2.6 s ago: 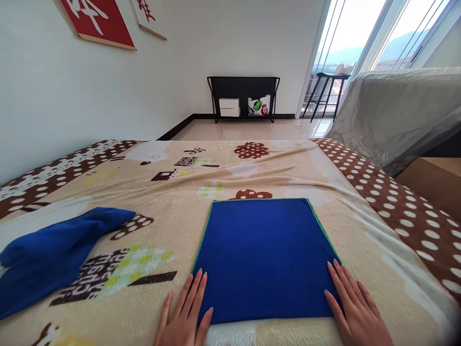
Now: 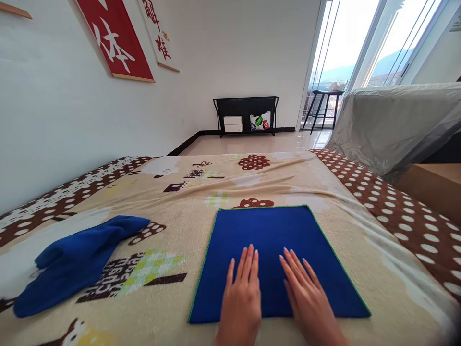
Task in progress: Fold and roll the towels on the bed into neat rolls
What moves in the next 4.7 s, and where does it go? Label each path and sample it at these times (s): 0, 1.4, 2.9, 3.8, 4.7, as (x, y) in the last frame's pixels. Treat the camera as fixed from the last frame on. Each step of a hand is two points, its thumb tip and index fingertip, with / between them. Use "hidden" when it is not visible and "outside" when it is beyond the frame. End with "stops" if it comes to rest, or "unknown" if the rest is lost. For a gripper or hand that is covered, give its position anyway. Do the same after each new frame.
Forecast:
left hand: (250, 281)/(258, 255) (263, 296)/(267, 264) (183, 318)/(198, 306) (194, 297)/(198, 296) (213, 298)/(216, 292)
right hand: (293, 284)/(284, 259) (276, 293)/(272, 263) (374, 324)/(359, 304) (359, 296)/(361, 287) (349, 296)/(358, 282)

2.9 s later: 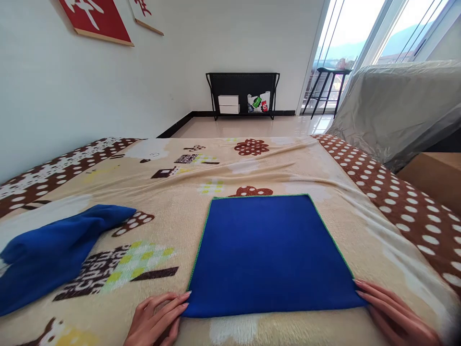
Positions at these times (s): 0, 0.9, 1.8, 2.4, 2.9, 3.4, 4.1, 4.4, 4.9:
left hand: (173, 316)/(189, 304) (185, 293)/(190, 291) (206, 295)/(210, 289) (239, 288)/(223, 280) (230, 288)/(223, 283) (195, 295)/(192, 296) (195, 296)/(203, 291) (210, 294)/(205, 291) (220, 298)/(230, 289)
right hand: (371, 313)/(357, 295) (358, 287)/(360, 277) (349, 289)/(357, 274) (357, 302)/(359, 291) (273, 336)/(265, 295) (352, 306)/(344, 294) (351, 288)/(350, 280) (345, 292)/(350, 283) (332, 296)/(321, 278)

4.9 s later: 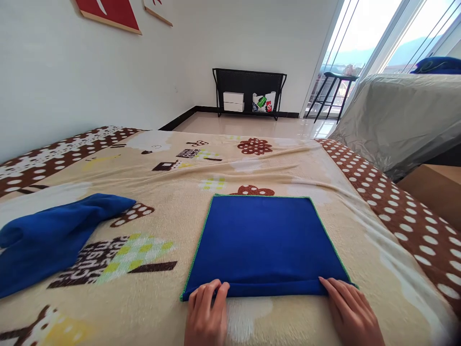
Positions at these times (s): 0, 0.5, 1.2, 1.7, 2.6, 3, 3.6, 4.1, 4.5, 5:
left hand: (219, 294)/(229, 286) (277, 316)/(282, 294) (200, 313)/(220, 294) (181, 300)/(197, 287) (180, 295)/(191, 286) (169, 311)/(183, 304) (196, 283)/(201, 274) (248, 292)/(252, 284) (243, 284)/(246, 285) (207, 276)/(208, 270)
right hand: (329, 299)/(319, 281) (311, 310)/(305, 285) (354, 318)/(338, 292) (361, 308)/(346, 290) (358, 300)/(348, 286) (371, 315)/(359, 300) (344, 282)/(342, 271) (301, 293)/(300, 289) (307, 285)/(307, 283) (334, 285)/(335, 274)

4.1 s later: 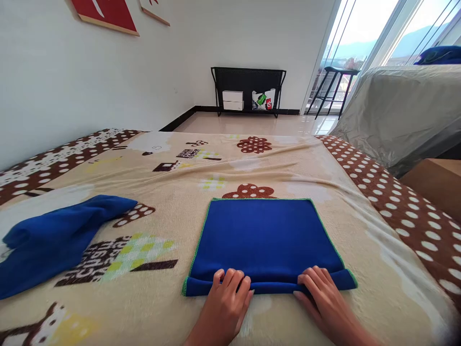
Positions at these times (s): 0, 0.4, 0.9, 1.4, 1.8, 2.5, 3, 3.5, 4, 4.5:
left hand: (247, 289)/(250, 281) (242, 281)/(245, 282) (206, 274)/(207, 268) (226, 293)/(231, 267) (217, 289)/(224, 263) (183, 288)/(201, 277) (183, 286)/(190, 274) (220, 289)/(224, 265) (219, 275)/(219, 250) (213, 269)/(216, 246)
right hand: (299, 290)/(298, 285) (305, 281)/(305, 279) (332, 281)/(333, 270) (319, 297)/(317, 270) (320, 294)/(317, 264) (348, 287)/(339, 275) (347, 282)/(343, 275) (321, 289)/(321, 263) (315, 281)/(318, 254) (317, 270)/(319, 245)

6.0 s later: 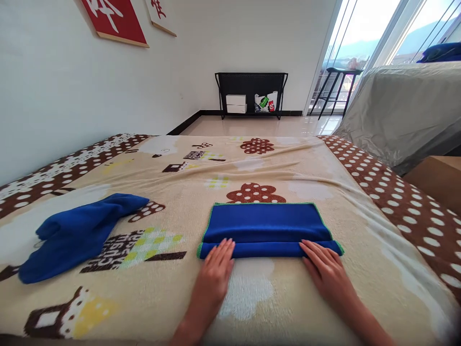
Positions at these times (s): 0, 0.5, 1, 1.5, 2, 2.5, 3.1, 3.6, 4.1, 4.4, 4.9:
blue towel with green trim: (268, 232) (267, 232) (267, 231) (267, 231) (266, 230) (268, 232) (265, 233) (265, 247) stops
left hand: (236, 263)/(241, 244) (228, 248)/(227, 230) (238, 238)/(234, 222) (245, 228)/(242, 213) (247, 219)/(241, 204) (216, 245)/(223, 232) (207, 251)/(216, 250) (254, 271)/(264, 254) (248, 268)/(255, 249) (227, 244)/(225, 226) (203, 278)/(217, 262)
right hand: (303, 261)/(297, 246) (311, 249)/(310, 230) (301, 238)/(300, 221) (289, 227)/(287, 213) (283, 219)/(283, 204) (325, 238)/(319, 221) (326, 246)/(321, 248) (284, 271)/(271, 256) (284, 268)/(275, 250) (305, 245)/(301, 226) (341, 280)/(327, 261)

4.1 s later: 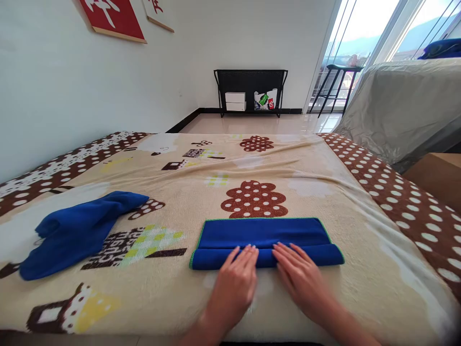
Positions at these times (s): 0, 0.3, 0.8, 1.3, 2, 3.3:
blue towel with green trim: (265, 244) (265, 243) (266, 242) (263, 234) (264, 232) (261, 222)
left hand: (248, 265)/(254, 246) (227, 241)/(225, 223) (204, 274)/(217, 258) (210, 241)/(217, 240) (241, 241)/(241, 225) (230, 221)/(238, 216)
right hand: (283, 264)/(275, 246) (304, 242)/(300, 223) (339, 276)/(326, 257) (320, 238)/(317, 242) (291, 241)/(284, 225) (288, 224)/(276, 212)

